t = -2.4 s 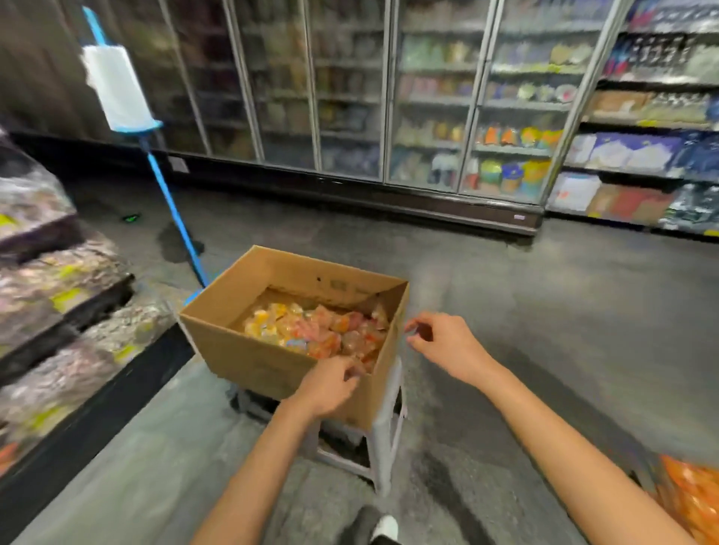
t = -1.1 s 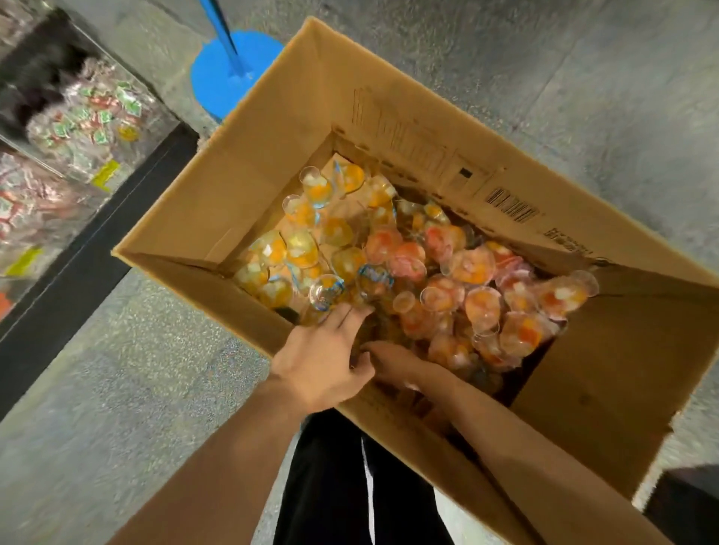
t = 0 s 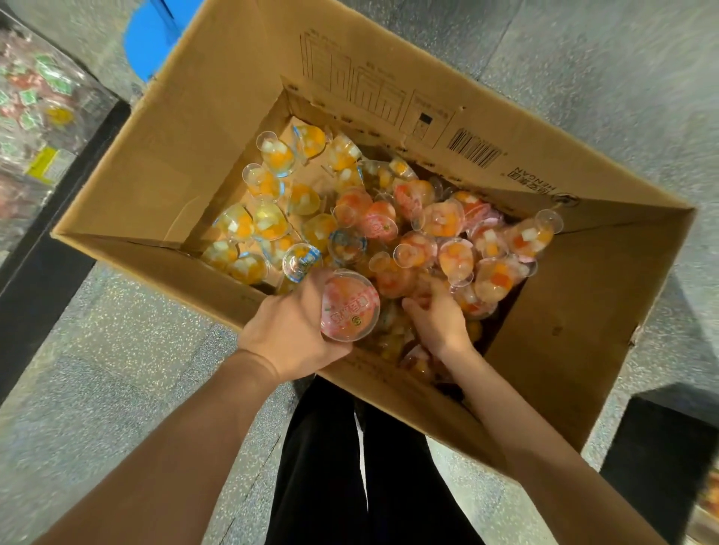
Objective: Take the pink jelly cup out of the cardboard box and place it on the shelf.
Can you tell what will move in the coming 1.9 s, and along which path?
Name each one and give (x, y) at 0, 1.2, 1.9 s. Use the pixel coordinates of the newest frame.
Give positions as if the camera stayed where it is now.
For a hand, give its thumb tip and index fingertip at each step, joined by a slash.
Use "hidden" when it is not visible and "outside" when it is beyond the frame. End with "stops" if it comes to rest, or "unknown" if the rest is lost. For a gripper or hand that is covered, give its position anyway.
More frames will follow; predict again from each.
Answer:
pink jelly cup: (349, 306) (450, 316) outside
left hand: (352, 330)/(330, 263) (513, 397)/(456, 303) unknown
right hand: (404, 291)/(414, 272) (652, 467)/(623, 429) unknown

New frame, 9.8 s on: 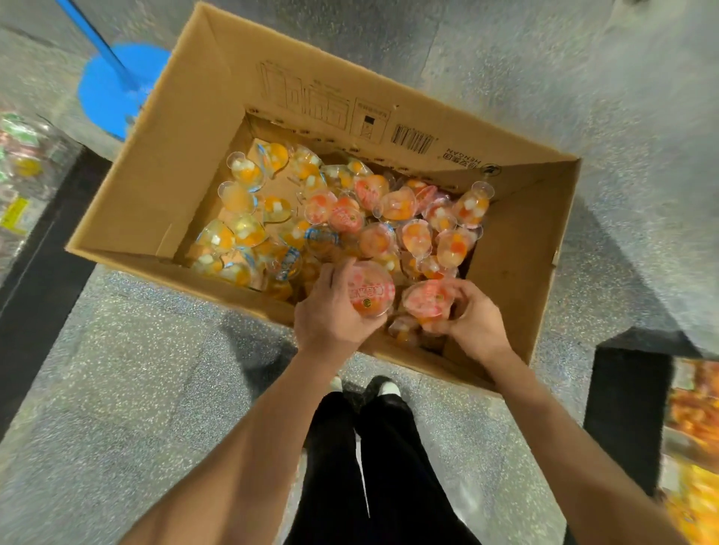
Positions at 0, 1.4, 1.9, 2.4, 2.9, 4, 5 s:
pink jelly cup: (368, 289) hidden outside outside outside outside outside
pink jelly cup: (428, 301) hidden outside outside outside outside outside

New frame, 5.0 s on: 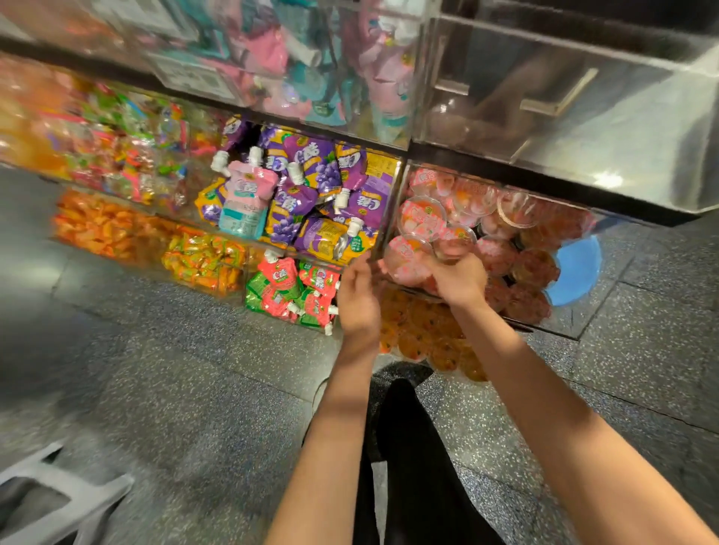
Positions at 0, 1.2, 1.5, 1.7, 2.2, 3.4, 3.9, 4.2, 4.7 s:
left hand: (362, 268)/(371, 258) outside outside outside outside outside outside outside outside

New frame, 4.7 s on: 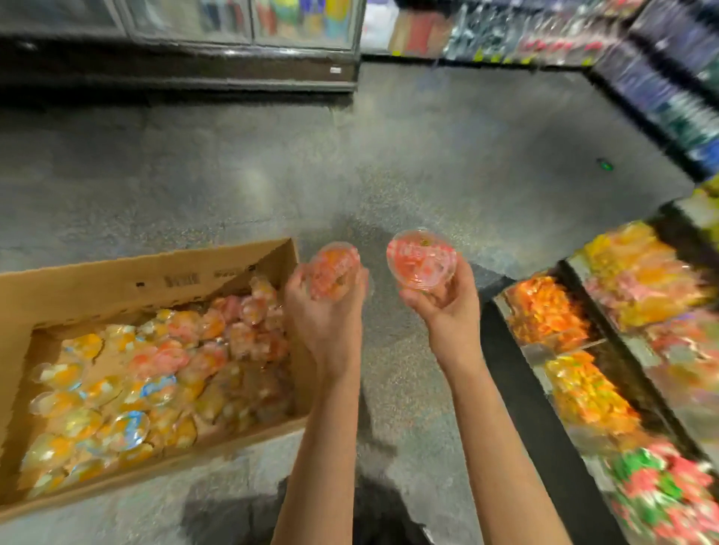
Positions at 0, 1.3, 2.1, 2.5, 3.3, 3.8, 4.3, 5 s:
pink jelly cup: (334, 271) outside outside outside outside outside outside hidden
pink jelly cup: (421, 261) outside outside outside outside outside outside hidden
left hand: (366, 272)/(318, 267) outside outside outside outside outside outside outside
right hand: (401, 301)/(424, 259) outside outside outside outside outside outside outside

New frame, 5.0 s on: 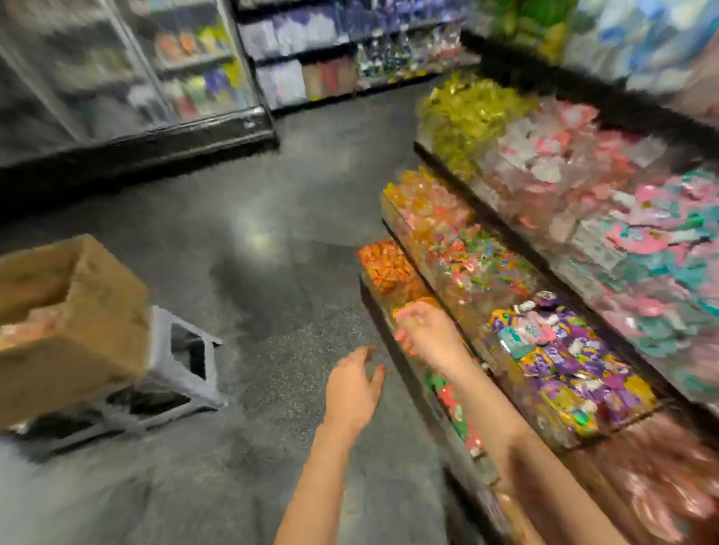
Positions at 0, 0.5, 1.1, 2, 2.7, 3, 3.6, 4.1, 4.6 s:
pink jelly cup: hidden hidden hidden hidden outside outside outside outside (227, 394)
pink jelly cup: hidden hidden hidden hidden hidden (80, 355) outside outside (177, 504)
left hand: (379, 365)/(373, 348) (26, 342)/(35, 329) outside outside outside outside outside outside (224, 446)/(242, 348)
right hand: (399, 319)/(398, 323) (10, 254)/outside outside (48, 321)/(62, 325) (79, 365)/(81, 368) (84, 357)/(77, 363) outside outside (154, 498)/(213, 486)

